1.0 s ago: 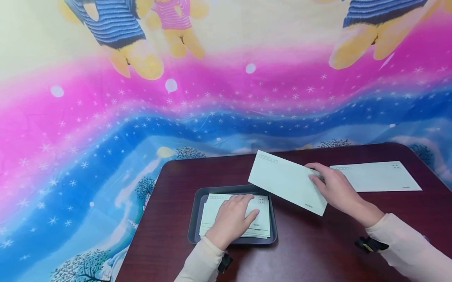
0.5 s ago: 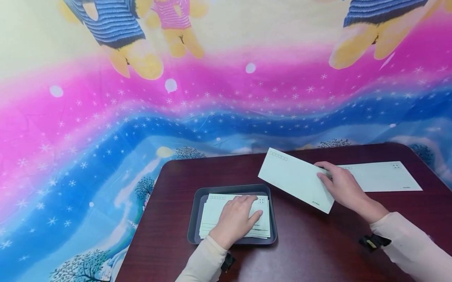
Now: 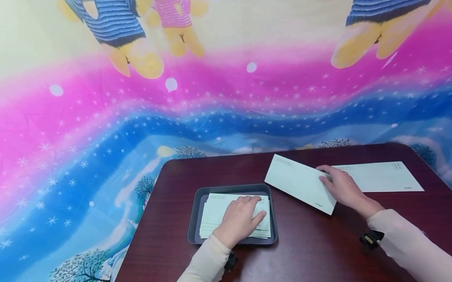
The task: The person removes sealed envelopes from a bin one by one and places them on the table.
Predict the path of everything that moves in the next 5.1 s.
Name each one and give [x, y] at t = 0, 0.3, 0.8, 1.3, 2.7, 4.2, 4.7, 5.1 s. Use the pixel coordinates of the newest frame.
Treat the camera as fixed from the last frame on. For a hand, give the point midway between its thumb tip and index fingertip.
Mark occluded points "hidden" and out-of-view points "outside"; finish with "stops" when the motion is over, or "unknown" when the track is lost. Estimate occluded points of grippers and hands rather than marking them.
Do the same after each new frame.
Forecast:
left hand: [265, 206] [265, 206] [266, 205] [267, 204] [266, 205] [251, 203] [245, 203] [239, 203]
right hand: [320, 173] [319, 174] [318, 172] [316, 170] [313, 169] [273, 176] [266, 186] [262, 193]

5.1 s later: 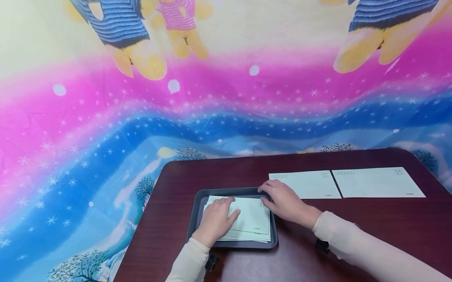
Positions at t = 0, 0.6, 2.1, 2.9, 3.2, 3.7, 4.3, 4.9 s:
pale green envelope: [239, 215] [239, 215] [239, 216] [239, 215] [239, 213] [240, 205] [241, 203] [246, 198]
left hand: [239, 206] [231, 209] [226, 212] [223, 212] [222, 211] [222, 209] [221, 207] [222, 205]
right hand: [262, 196] [257, 210] [253, 213] [253, 202] [253, 199] [254, 194] [256, 192] [262, 189]

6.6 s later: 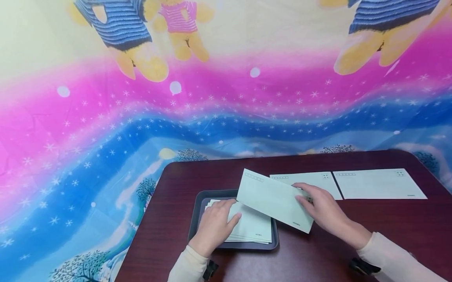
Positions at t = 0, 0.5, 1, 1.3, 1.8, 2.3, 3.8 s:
pale green envelope: [276, 200] [288, 203] [300, 207] [305, 208] [320, 209] [331, 211] [351, 218]
left hand: [240, 208] [245, 210] [249, 213] [252, 214] [256, 216] [257, 216] [270, 220]
right hand: [298, 192] [309, 194] [323, 197] [329, 198] [345, 200] [356, 203] [372, 205]

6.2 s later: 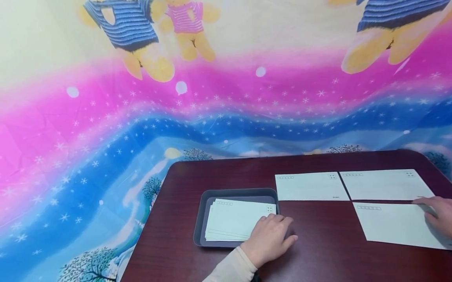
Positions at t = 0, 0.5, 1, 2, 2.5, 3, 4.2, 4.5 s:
left hand: [297, 230] [300, 231] [299, 231] [293, 223] [289, 220] [285, 220] [270, 221] [267, 221]

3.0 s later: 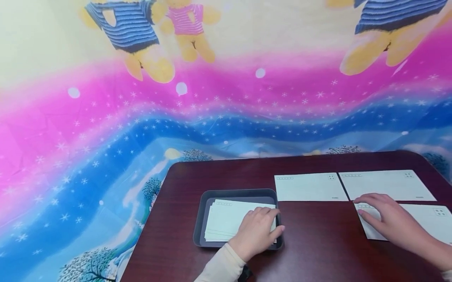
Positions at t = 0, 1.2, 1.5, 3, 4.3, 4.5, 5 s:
left hand: [285, 220] [269, 221] [267, 221] [250, 221] [236, 219] [235, 218] [232, 216]
right hand: [357, 209] [320, 218] [314, 219] [289, 222] [263, 226] [260, 226] [258, 224]

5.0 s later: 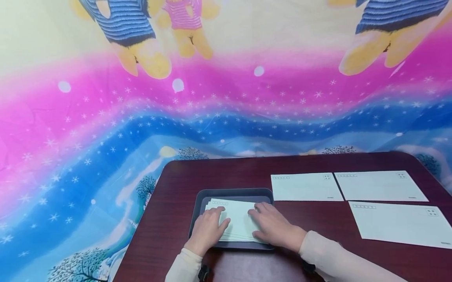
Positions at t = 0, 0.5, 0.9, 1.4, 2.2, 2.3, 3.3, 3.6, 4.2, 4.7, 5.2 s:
pale green envelope: [240, 219] [240, 219] [240, 219] [240, 220] [240, 219] [240, 218] [239, 212] [239, 210] [239, 206] [244, 204] [251, 204]
left hand: [229, 215] [226, 213] [226, 213] [226, 212] [223, 212] [223, 212] [221, 208] [221, 207] [222, 204] [223, 204] [226, 206]
right hand: [254, 224] [253, 221] [254, 220] [252, 214] [250, 204] [250, 204] [249, 200] [248, 199] [251, 195] [256, 193] [264, 193]

